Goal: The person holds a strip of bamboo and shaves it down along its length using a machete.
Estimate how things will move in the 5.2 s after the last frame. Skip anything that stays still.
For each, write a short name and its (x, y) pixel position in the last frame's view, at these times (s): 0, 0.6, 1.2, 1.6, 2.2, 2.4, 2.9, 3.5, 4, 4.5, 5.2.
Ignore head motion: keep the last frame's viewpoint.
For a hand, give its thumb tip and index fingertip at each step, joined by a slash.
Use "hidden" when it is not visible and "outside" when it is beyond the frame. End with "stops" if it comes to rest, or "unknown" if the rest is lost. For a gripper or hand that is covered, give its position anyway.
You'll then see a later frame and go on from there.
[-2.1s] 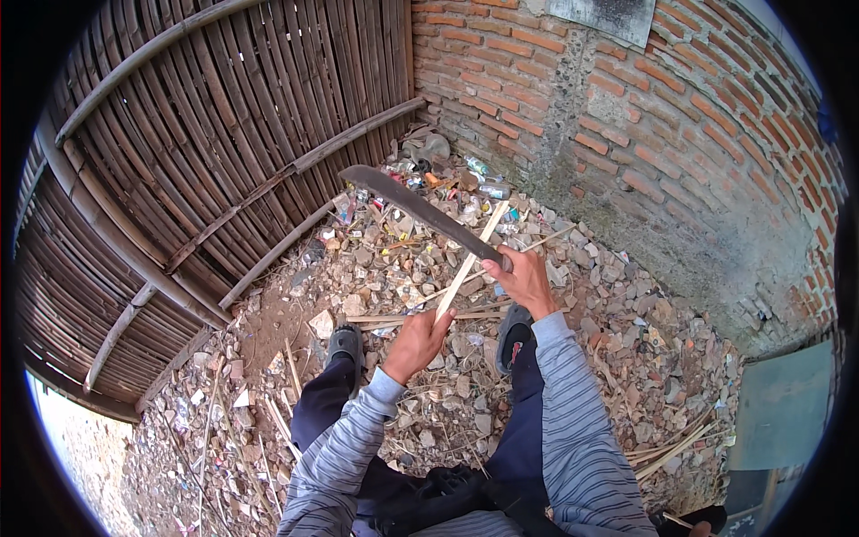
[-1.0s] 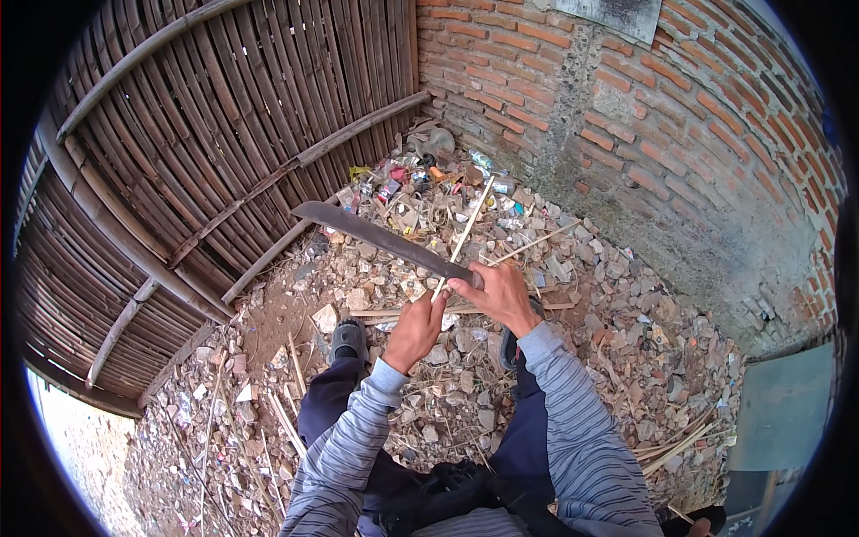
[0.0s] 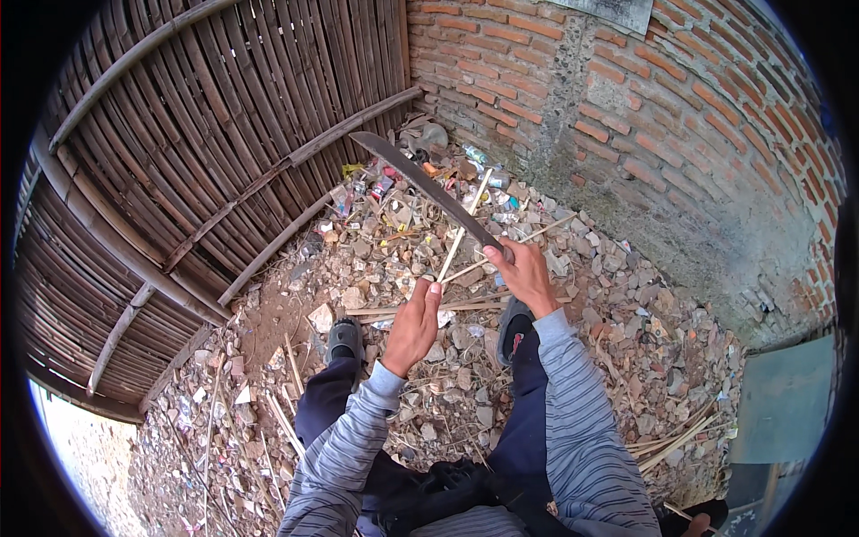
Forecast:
machete: (436, 193) (374, 256) (443, 183) (414, 212) (426, 204) (535, 157) (469, 172) (374, 252) (372, 265) (381, 249) (414, 223)
pale bamboo strip: (443, 273) (432, 275) (437, 281) (438, 285) (444, 285) (465, 284) (420, 273) (420, 281) (426, 285) (428, 282) (436, 281)
left hand: (438, 288)/(436, 297) (433, 300)/(426, 298) (438, 303)/(427, 300) (440, 301)/(429, 303) (442, 307)/(430, 311) (455, 310)/(446, 308) (421, 282)/(426, 301) (423, 303)/(415, 308) (423, 317)/(427, 310) (428, 314)/(428, 310) (434, 316)/(432, 316)
right hand: (485, 248)/(498, 250) (432, 293)/(453, 285) (481, 239)/(490, 244) (466, 259)/(481, 253) (476, 251)/(490, 251) (540, 211)/(545, 240) (492, 243)/(499, 248) (450, 293)/(451, 288) (458, 292)/(454, 284) (465, 280)/(464, 266) (493, 262)/(492, 247)

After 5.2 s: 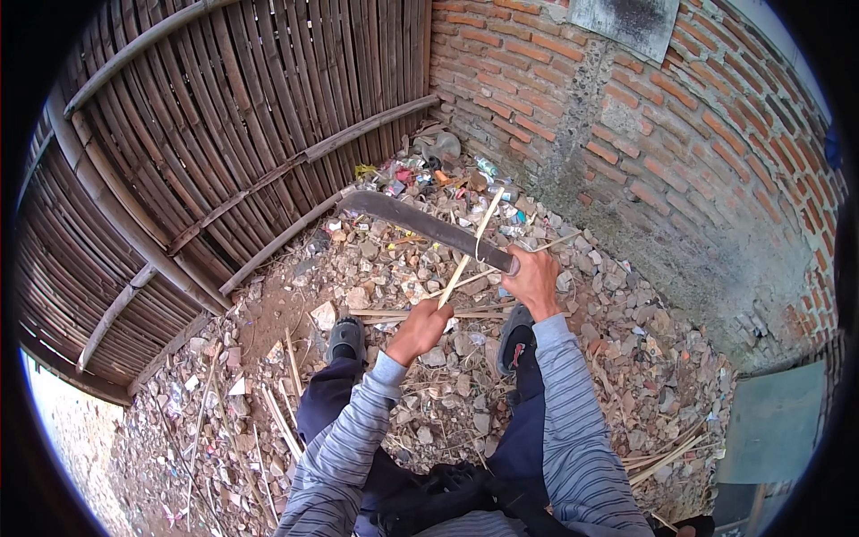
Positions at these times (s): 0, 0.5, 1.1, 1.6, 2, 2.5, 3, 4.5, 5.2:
machete: (434, 227) (437, 212) (504, 172) (535, 202) (538, 187) (560, 189) (410, 241) (408, 261) (479, 202)
pale bamboo strip: (451, 285) (451, 286) (456, 286) (444, 291) (466, 294) (457, 276) (442, 278) (450, 282) (457, 287)
left hand: (447, 318)/(444, 318) (447, 322)/(448, 311) (444, 331)/(443, 322) (452, 312)/(450, 319) (475, 320)/(469, 325) (453, 292)/(441, 313) (441, 294)/(431, 304) (446, 299)/(433, 309) (449, 310)/(439, 313)
right hand: (507, 270)/(507, 255) (502, 266)/(502, 252) (525, 245)/(531, 239) (510, 241)/(493, 243) (490, 251)/(486, 254) (524, 247)/(519, 238) (476, 292)/(481, 279) (487, 294)/(490, 278) (529, 265)/(534, 247)

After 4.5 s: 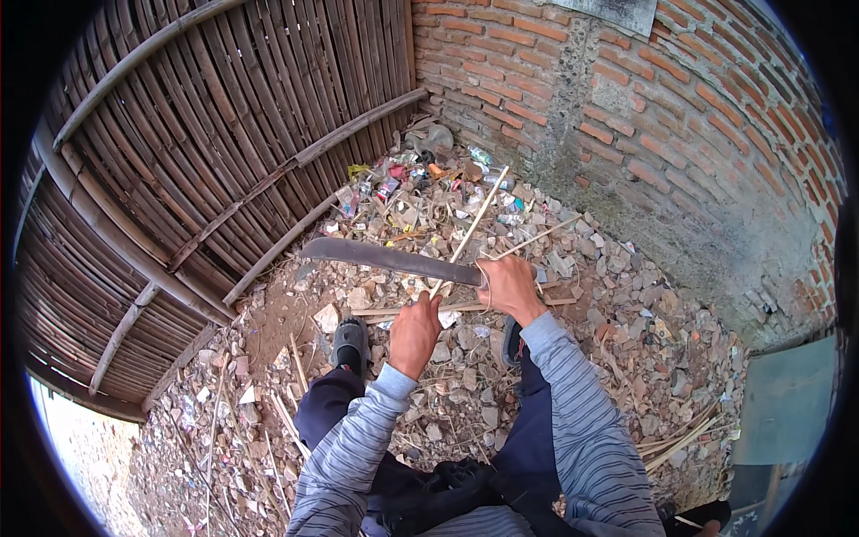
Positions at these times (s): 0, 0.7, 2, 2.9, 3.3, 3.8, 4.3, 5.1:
machete: (399, 260) (468, 195) (444, 213) (554, 167) (551, 164) (402, 248) (481, 185) (459, 207)
pale bamboo strip: (442, 279) (450, 283) stops
left hand: (439, 297)/(427, 307) (444, 307)/(434, 311) (448, 304)/(435, 311) (443, 317)/(432, 320) (447, 311)/(438, 314) (445, 305)/(433, 322) (442, 318)/(430, 323) (444, 313)/(433, 322)
right hand: (482, 288)/(484, 271) (524, 255)/(528, 237) (520, 259)/(516, 234) (557, 235)/(561, 226) (549, 235)/(557, 244) (478, 283)/(482, 276) (519, 252)/(524, 246) (514, 262)/(515, 252)

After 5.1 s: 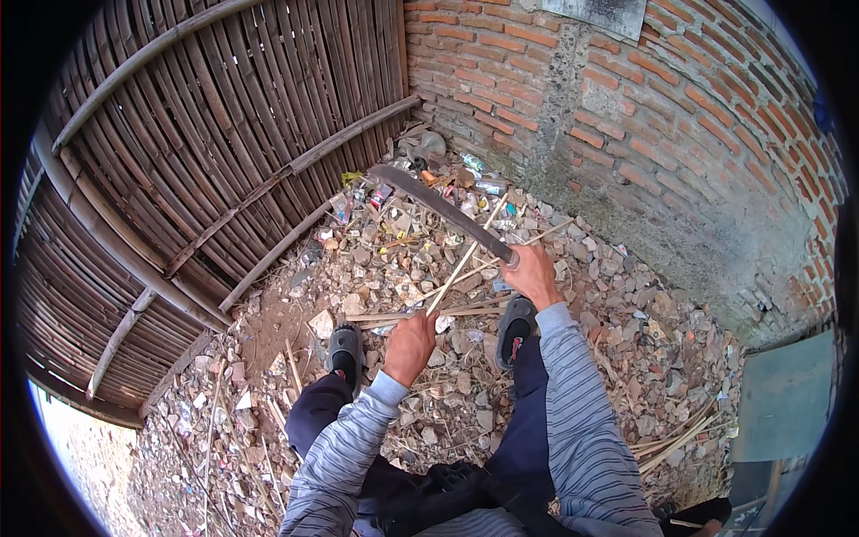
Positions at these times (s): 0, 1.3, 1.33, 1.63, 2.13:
machete: (450, 212) (486, 200) (478, 206) (572, 186) (574, 228)
pale bamboo strip: (443, 291) (460, 311) (458, 313) (474, 318) (396, 282)
left hand: (435, 316)/(425, 326) (448, 331)/(433, 339) (449, 331)/(434, 339) (454, 340)/(439, 345) (415, 293)/(421, 294)
right hand: (504, 265)/(505, 255) (526, 256)/(529, 250) (524, 257)/(526, 252) (564, 246)/(568, 252) (549, 263)/(539, 261)

